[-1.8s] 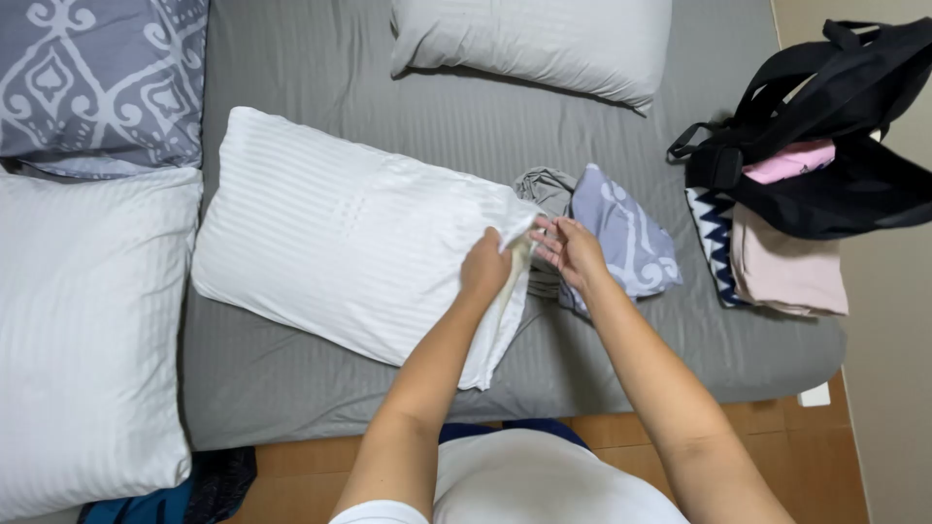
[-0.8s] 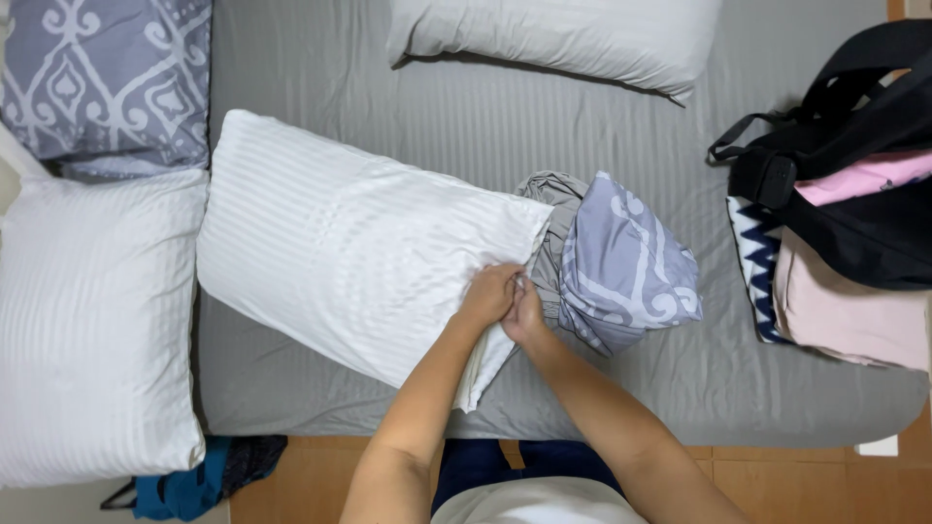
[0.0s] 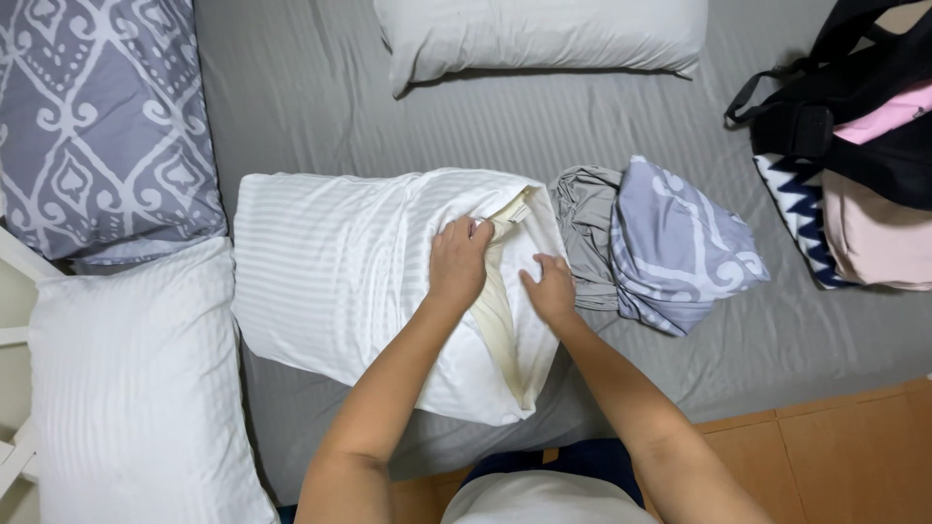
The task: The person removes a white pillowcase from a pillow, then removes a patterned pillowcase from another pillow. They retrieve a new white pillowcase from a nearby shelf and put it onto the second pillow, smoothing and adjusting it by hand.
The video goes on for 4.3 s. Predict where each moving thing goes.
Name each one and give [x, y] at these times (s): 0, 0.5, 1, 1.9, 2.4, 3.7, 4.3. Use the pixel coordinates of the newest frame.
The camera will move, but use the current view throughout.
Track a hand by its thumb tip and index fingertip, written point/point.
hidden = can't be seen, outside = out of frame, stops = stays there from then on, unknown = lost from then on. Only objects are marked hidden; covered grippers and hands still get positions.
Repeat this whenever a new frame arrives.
pillow in white striped pillowcase: [396, 284] [401, 284] [397, 285] [411, 293] [431, 290] [416, 309] [416, 286]
left hand: [479, 246]/[490, 231] [462, 239]/[473, 231] [464, 240]/[475, 230] [526, 267]/[527, 261] [523, 267]/[527, 261] [538, 292]/[540, 255] [505, 289]/[492, 271]
right hand: [524, 270]/[535, 255] [543, 273]/[547, 275] [532, 286]/[513, 271] [557, 284]/[561, 276] [539, 311]/[545, 307] [579, 283]/[568, 278] [568, 313]/[572, 313]

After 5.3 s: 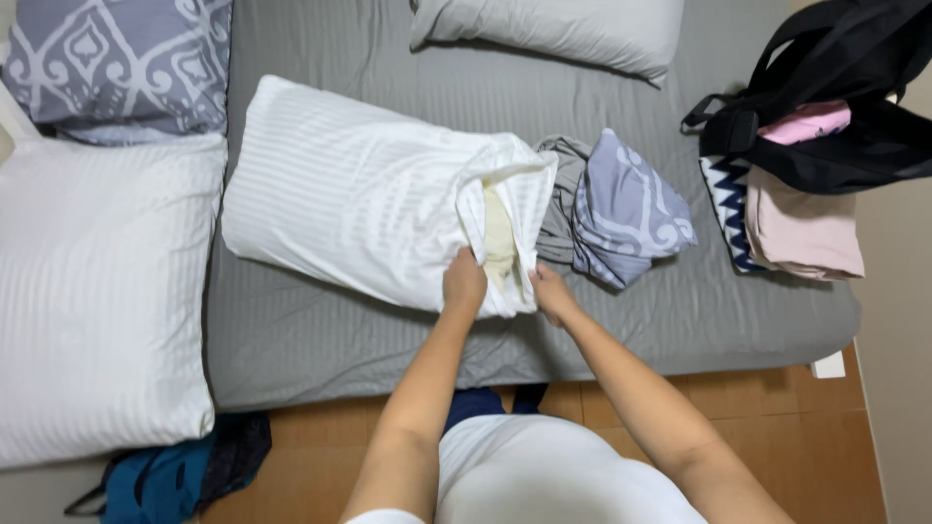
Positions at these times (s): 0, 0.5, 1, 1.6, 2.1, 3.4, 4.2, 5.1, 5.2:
pillow in white striped pillowcase: [387, 201] [413, 181] [394, 192] [378, 196] [377, 188] [409, 202] [414, 207] [424, 225] [416, 225]
left hand: [475, 257]/[473, 254] [480, 279]/[484, 271] [485, 259]/[484, 243] [466, 286]/[471, 280] [480, 258]/[486, 248] [527, 314]/[529, 305] [410, 305]/[414, 304] [369, 273]/[375, 279] [367, 265]/[375, 269]
right hand: [527, 267]/[520, 264] [520, 264]/[522, 269] [513, 286]/[513, 285] [483, 249]/[486, 242] [491, 276]/[490, 269] [554, 163]/[554, 167] [486, 299]/[481, 291] [444, 318]/[440, 341] [442, 309]/[436, 330]

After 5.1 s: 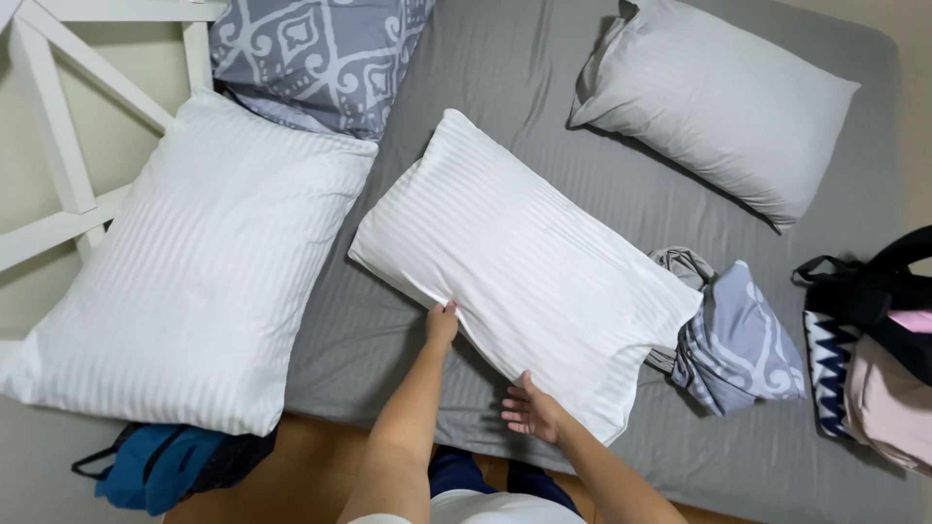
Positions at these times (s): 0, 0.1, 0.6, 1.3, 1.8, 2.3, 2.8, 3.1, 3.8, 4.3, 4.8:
pillow in white striped pillowcase: [521, 271] [519, 269] [564, 257] [533, 326] [539, 315] [453, 239] [205, 249] [83, 250] [186, 265] stops
lavender patterned pillowcase: [317, 52] [317, 52] [317, 52] [317, 52] [317, 52] [317, 52] [317, 52] [317, 52] [317, 52] [317, 52] [318, 3]
left hand: [454, 300]/[455, 307] [459, 293]/[464, 299] [524, 248]/[526, 267] [496, 332]/[468, 311] [483, 296]/[483, 298] [337, 246]/[347, 235] [45, 205]/[55, 203] [197, 230]/[187, 220] [287, 186]/[292, 185] [376, 143]/[375, 145] [372, 140]/[372, 146]
right hand: [526, 372]/[506, 392] [531, 363]/[508, 380] [650, 294]/[631, 310] [571, 240]/[571, 265] [589, 298]/[577, 325] [527, 284]/[495, 290] [353, 258]/[329, 271] [303, 218]/[307, 228] [363, 198]/[346, 213] [444, 166]/[428, 176] [452, 191]/[452, 204]

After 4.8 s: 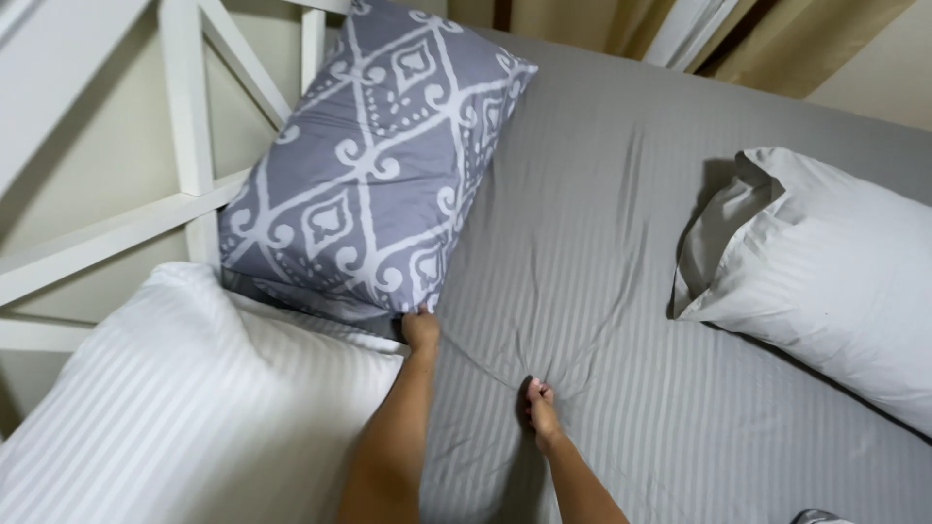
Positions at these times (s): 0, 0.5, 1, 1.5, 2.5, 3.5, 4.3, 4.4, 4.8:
lavender patterned pillowcase: [376, 163] [502, 239] [513, 220] [571, 273] outside outside outside outside outside
left hand: [429, 304]/[428, 307] [632, 393]/[620, 394] [512, 423]/[507, 409] [531, 512]/[516, 478] outside outside outside outside outside
right hand: [536, 380]/[531, 386] [534, 376]/[535, 378] [549, 364]/[533, 369] [660, 376]/[653, 393] outside outside outside outside outside

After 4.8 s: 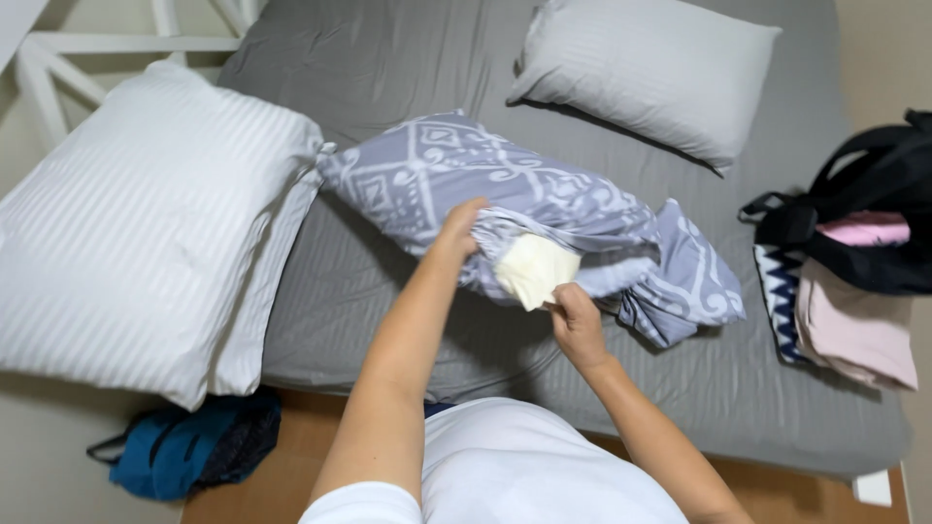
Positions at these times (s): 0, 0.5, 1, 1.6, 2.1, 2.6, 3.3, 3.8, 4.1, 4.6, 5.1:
lavender patterned pillowcase: [488, 196] [473, 186] [454, 171] [435, 179] [427, 199] [439, 185] [436, 187] [457, 181] [451, 187] [457, 176] [453, 156]
cream pillow: [533, 268] [543, 233] [493, 240] [477, 268] [513, 300] [523, 305] [567, 244] [581, 234] [576, 233] [574, 229] [559, 218]
left hand: [488, 200]/[493, 206] [527, 281]/[533, 231] [459, 208]/[464, 230] [405, 247]/[413, 250] [528, 231]/[529, 224] [578, 246]/[556, 230] [506, 172]/[502, 164] [541, 284]/[517, 274] [503, 283]/[498, 282] [495, 247]/[513, 246] [488, 223]/[502, 213]
right hand: [552, 305]/[553, 297] [544, 256]/[544, 263] [566, 213]/[571, 205] [571, 174]/[567, 182] [553, 230]/[550, 235] [556, 261]/[563, 270] [643, 239]/[651, 241] [551, 293]/[551, 283] [543, 290]/[545, 279] [525, 292]/[538, 242] [568, 211]/[571, 201]

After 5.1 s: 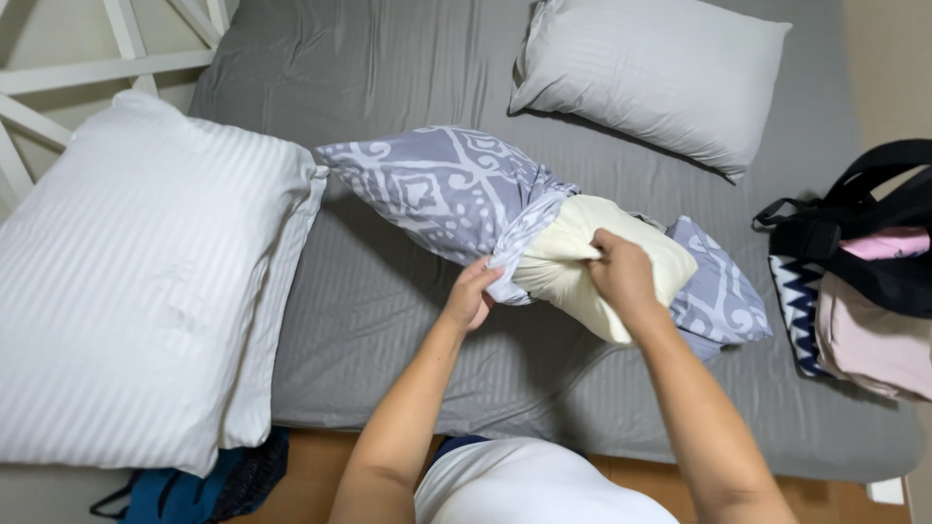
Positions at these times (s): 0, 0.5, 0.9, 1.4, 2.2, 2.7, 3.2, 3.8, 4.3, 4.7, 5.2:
lavender patterned pillowcase: [454, 196] [458, 255] [486, 243] [486, 250] [463, 297] [467, 259] [459, 243] [441, 268] [406, 321] [416, 311] [422, 287]
cream pillow: [580, 265] [596, 335] [635, 326] [640, 336] [615, 320] [606, 291] [603, 276] [605, 302] [616, 314] [618, 326] [641, 275]
left hand: [500, 270]/[514, 256] [504, 254]/[517, 252] [542, 300]/[554, 275] [535, 254]/[527, 247] [482, 248]/[469, 241] [537, 321]/[508, 317] [501, 310]/[506, 307] [516, 315]/[518, 301] [382, 296]/[387, 283] [411, 287]/[412, 274] [390, 249]/[392, 236]
right hand: [589, 257]/[592, 246] [672, 317]/[668, 298] [568, 301]/[574, 276] [552, 304]/[577, 282] [589, 283]/[603, 284] [549, 326]/[547, 308] [538, 339]/[531, 311] [539, 275]/[537, 276] [597, 264]/[600, 267] [472, 349]/[471, 297] [593, 246]/[605, 243]

